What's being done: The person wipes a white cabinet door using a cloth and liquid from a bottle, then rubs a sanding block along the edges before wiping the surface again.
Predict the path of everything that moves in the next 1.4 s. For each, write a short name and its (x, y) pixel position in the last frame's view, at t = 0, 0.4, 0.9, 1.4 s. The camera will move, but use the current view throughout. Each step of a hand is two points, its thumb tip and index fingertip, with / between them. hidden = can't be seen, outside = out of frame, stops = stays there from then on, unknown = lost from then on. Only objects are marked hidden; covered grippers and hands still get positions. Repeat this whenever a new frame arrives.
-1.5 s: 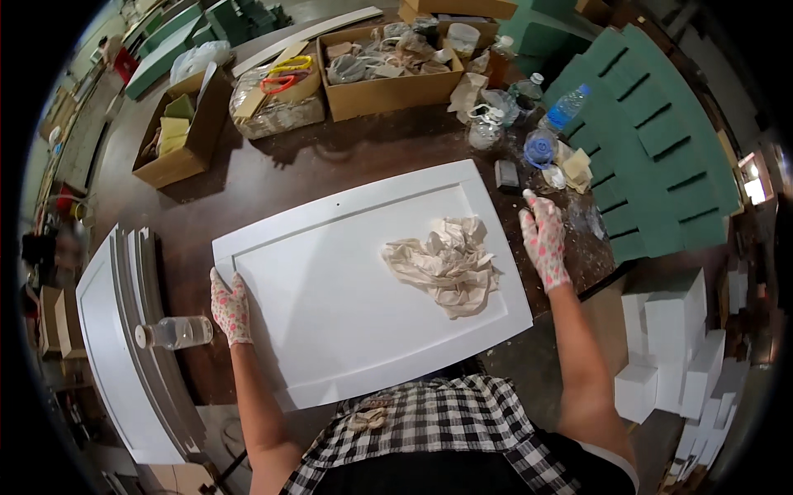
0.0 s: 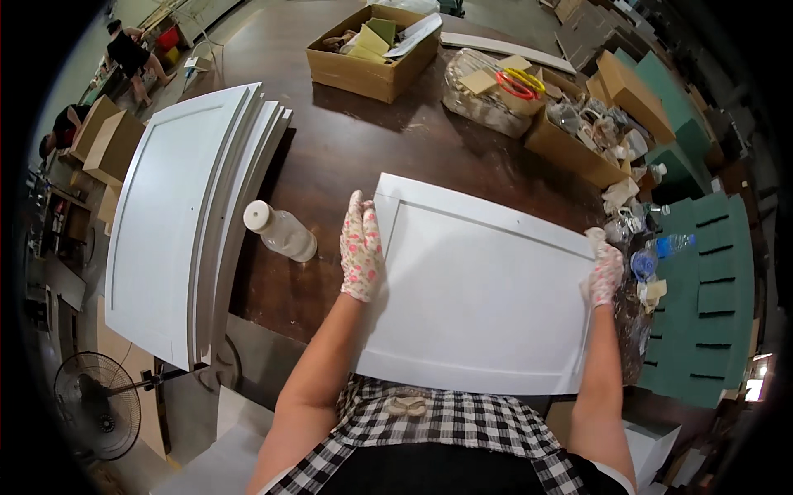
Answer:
crumpled off-white cloth: (592, 262) (506, 279) (459, 292) (459, 283)
clear plastic bottle with white cap: (283, 233) (283, 233) (281, 223) (301, 237)
left hand: (369, 212)/(358, 194) (296, 273)/(294, 259) (308, 241)/(265, 219) (320, 258)/(293, 222)
right hand: (597, 258)/(603, 244) (514, 279)/(520, 253) (471, 304)/(472, 284) (456, 313)/(456, 290)

